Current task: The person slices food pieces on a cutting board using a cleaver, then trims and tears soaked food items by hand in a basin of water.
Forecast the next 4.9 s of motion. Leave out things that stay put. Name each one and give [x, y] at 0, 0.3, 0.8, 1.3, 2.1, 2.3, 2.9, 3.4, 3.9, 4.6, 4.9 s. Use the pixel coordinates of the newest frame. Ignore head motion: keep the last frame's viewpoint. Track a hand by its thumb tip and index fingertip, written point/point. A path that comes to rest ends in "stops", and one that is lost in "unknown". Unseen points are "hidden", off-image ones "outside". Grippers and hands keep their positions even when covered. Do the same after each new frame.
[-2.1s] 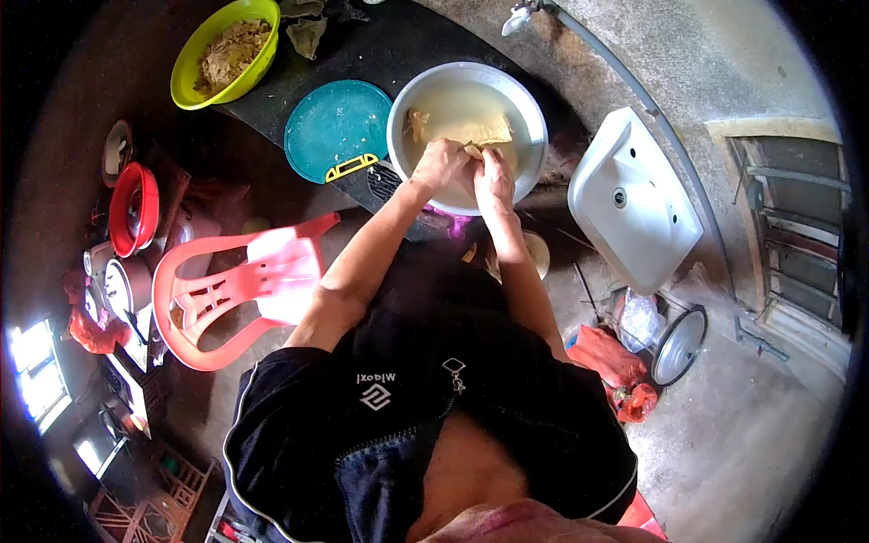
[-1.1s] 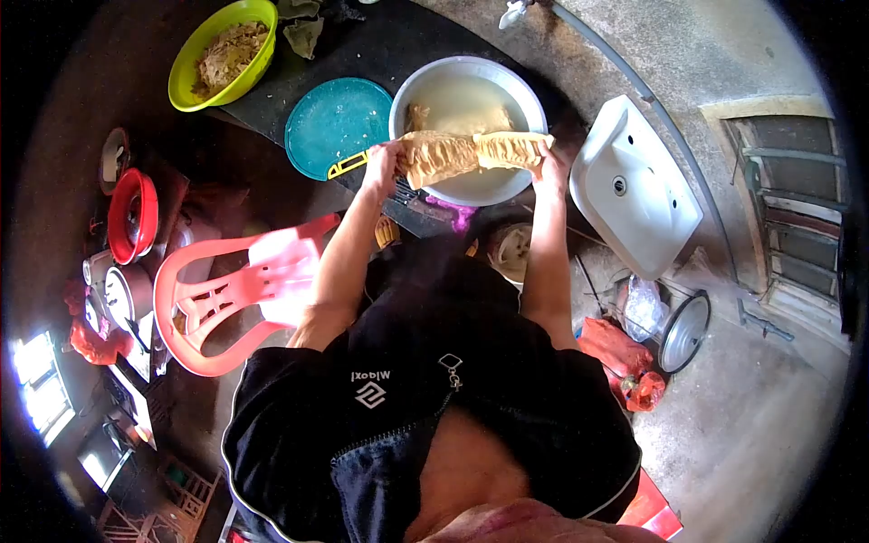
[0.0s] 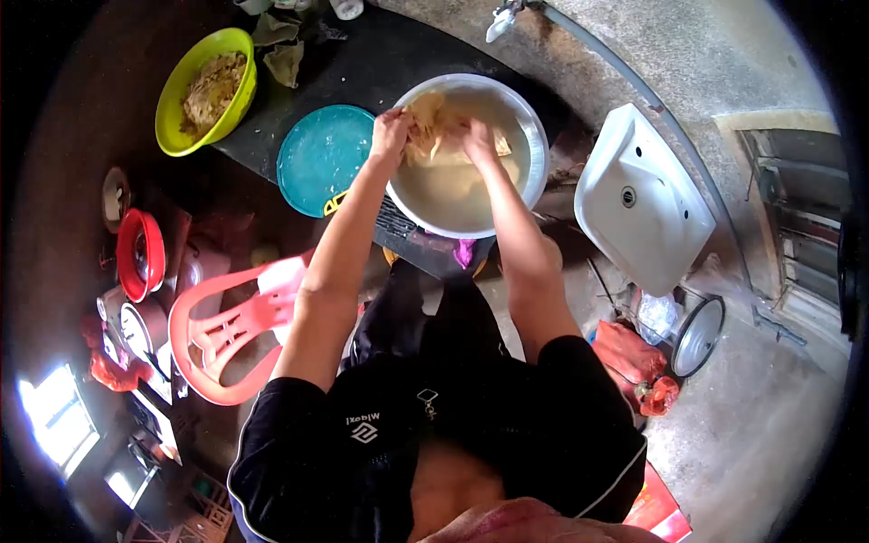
thick tan soaked food piece: [462, 133] [499, 154] [466, 158] [445, 183] [444, 176] [443, 178] [452, 188] [462, 205] [447, 207] [457, 212] [466, 212]
thin tan soaked food sheet: [425, 125] [451, 130] [446, 135] stops
left hand: [412, 116]/[418, 116] [409, 141]/[393, 135] [466, 170]/[467, 159] [442, 193]/[446, 191] [447, 195]/[443, 187] [449, 201]/[441, 197] [455, 206]/[450, 202] [462, 211]/[460, 206] [458, 248]/[459, 242] [453, 223]/[462, 220] [456, 224]/[455, 227]
right hand: [456, 123]/[466, 109] [494, 146]/[500, 145] [467, 186]/[476, 159] [452, 196]/[456, 177] [452, 194]/[453, 186] [453, 200]/[452, 191] [465, 192]/[471, 195] [474, 201]/[480, 204] [455, 214]/[465, 221] [463, 199]/[472, 200] [478, 206]/[481, 205]

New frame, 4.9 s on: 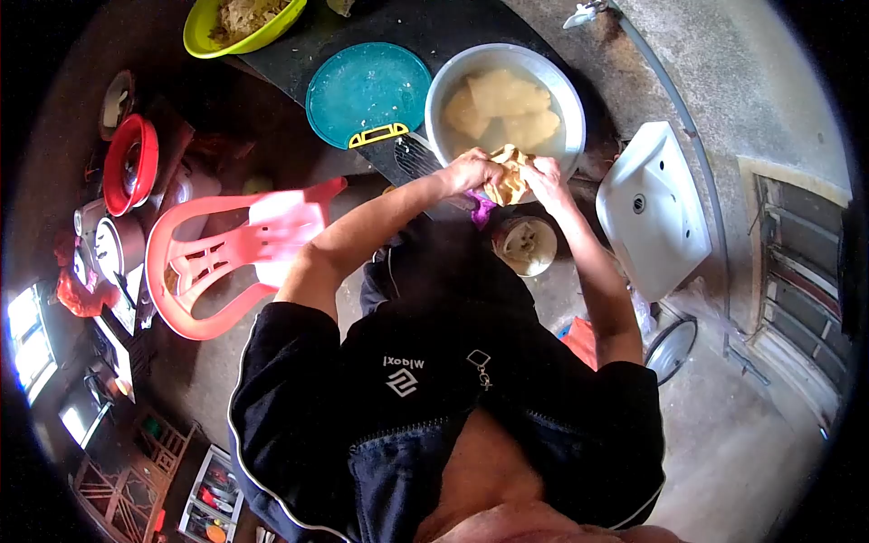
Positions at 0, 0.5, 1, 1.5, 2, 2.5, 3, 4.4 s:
thick tan soaked food piece: [508, 174] [501, 178] [495, 180] [500, 175] [497, 168] [483, 152] [485, 164] [497, 155]
left hand: [496, 182]/[494, 185] [500, 171]/[489, 163] [485, 184]/[486, 181] [489, 162]/[496, 172] [490, 164]/[491, 174] [484, 170]/[478, 170] [475, 160]/[470, 156] [492, 170]/[487, 175]
right hand: [521, 170]/[522, 171] [513, 176]/[514, 173] [499, 169]/[500, 153] [512, 153]/[512, 158] [502, 164]/[508, 160] [492, 164]/[491, 159] [497, 159]/[496, 154] [508, 162]/[507, 163]

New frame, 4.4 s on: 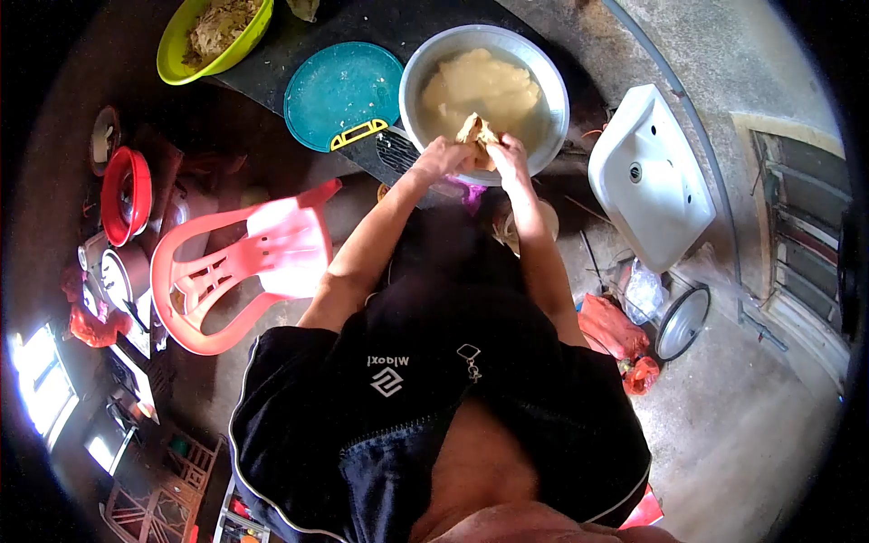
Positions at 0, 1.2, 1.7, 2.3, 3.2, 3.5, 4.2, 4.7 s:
thick tan soaked food piece: [477, 138] [484, 146] [479, 120] [461, 128] [480, 130] [482, 121] [490, 139] [494, 145]
left hand: [472, 154]/[468, 159] [478, 129]/[486, 137] [488, 130]/[483, 139] [462, 129]/[453, 132] [479, 136]/[472, 136] [479, 126]/[475, 121] [479, 133]/[476, 134] [488, 141]/[481, 132]
right hand: [489, 143]/[489, 145] [491, 115]/[492, 121] [487, 114]/[490, 111] [469, 106]/[472, 115] [482, 141]/[488, 138] [483, 123]/[484, 116] [500, 136]/[499, 131] [501, 138]/[504, 129]

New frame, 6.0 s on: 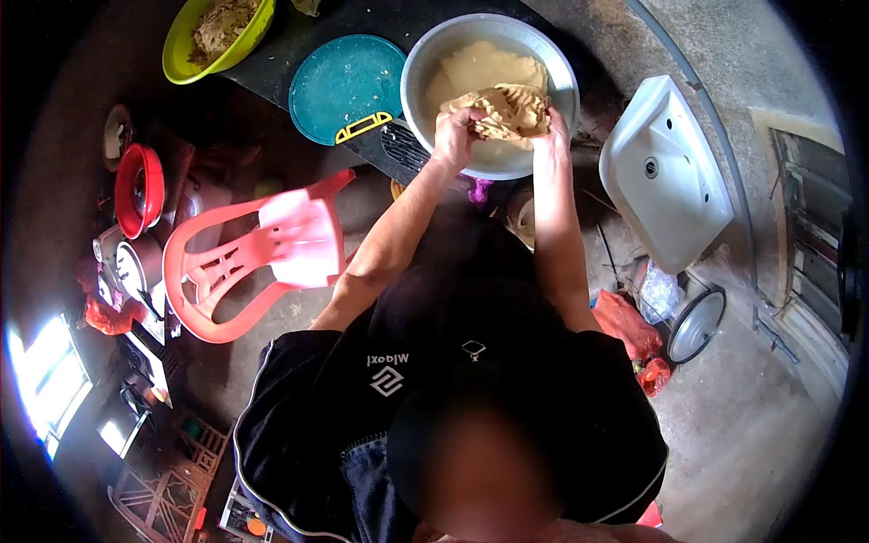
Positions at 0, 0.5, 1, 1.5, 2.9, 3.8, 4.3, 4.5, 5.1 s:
thick tan soaked food piece: [502, 113] [479, 108] [477, 99] [481, 115] [567, 65] [504, 133] [517, 125] [507, 118] [503, 122]
thin tan soaked food sheet: hidden hidden hidden hidden [386, 113] [476, 68] [479, 76] stops
left hand: [477, 114]/[485, 107] [449, 108]/[464, 105] [469, 115]/[464, 116] [457, 121]/[456, 117] [359, 105]/[359, 111] [418, 60]/[426, 64] [509, 138]/[503, 117] [509, 133]/[508, 122] [494, 126]/[502, 128]
right hand: [539, 96]/[523, 91] [512, 83]/[499, 87] [484, 99]/[496, 101] [518, 97]/[516, 96] [583, 40]/[587, 45] [506, 123]/[510, 119] [526, 107]/[518, 116] [514, 103]/[508, 122] [510, 126]/[513, 126]

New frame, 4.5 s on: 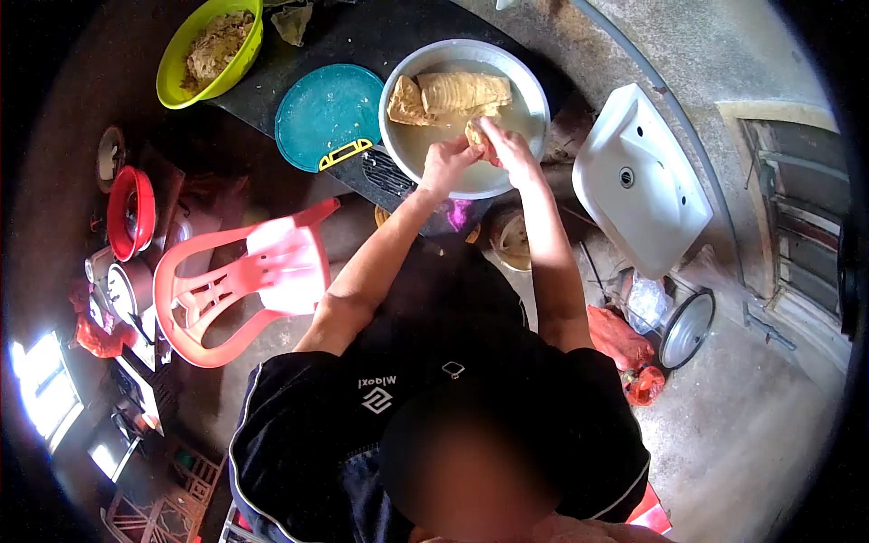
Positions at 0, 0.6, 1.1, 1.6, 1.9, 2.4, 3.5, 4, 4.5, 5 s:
thick tan soaked food piece: [478, 137] [475, 142] [464, 152] [462, 139] [460, 138] [455, 130] [415, 141] [442, 133] [443, 141] [455, 133]
left hand: [480, 151]/[479, 141] [466, 146]/[474, 147] [462, 152]/[466, 156] [455, 167]/[454, 161] [447, 135]/[461, 138] [464, 153]/[470, 159] [424, 156]/[422, 168] [433, 153]/[433, 168] [448, 160]/[457, 154] [471, 154]/[468, 162]
right hand: [484, 122]/[480, 141] [481, 144]/[485, 145] [470, 149]/[471, 143] [457, 139]/[461, 140] [487, 125]/[477, 120] [465, 119]/[465, 121] [418, 137]/[460, 108] [464, 101]/[466, 110] [430, 108]/[442, 121] [476, 95]/[478, 109]

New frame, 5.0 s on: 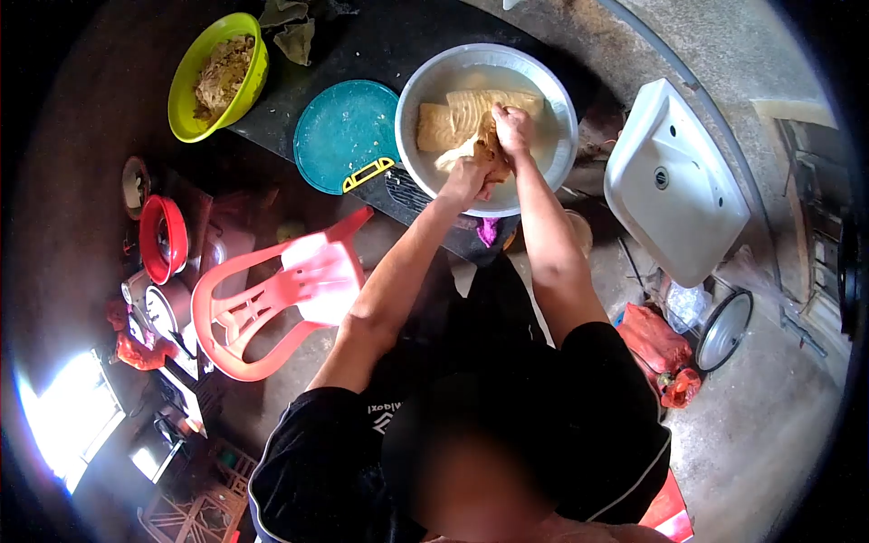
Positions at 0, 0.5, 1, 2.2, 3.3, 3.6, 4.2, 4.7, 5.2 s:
thick tan soaked food piece: [477, 149] [488, 146] [499, 143] [497, 141] [533, 131] [519, 162] [501, 154] [484, 161] [477, 158]
left hand: [494, 172]/[492, 180] [479, 136]/[499, 157] [505, 162]/[511, 166] [479, 196]/[479, 210] [463, 87]/[474, 99] [466, 131]/[465, 129] [497, 167]/[502, 152] [484, 167]/[490, 156] [469, 160]/[478, 156]
right hand: [495, 105]/[499, 119] [473, 109]/[482, 118] [501, 103]/[512, 117] [531, 83]/[537, 82] [527, 120]/[532, 120] [516, 151]/[522, 147] [504, 160]/[502, 155] [488, 162]/[489, 153] [473, 178]/[484, 140]

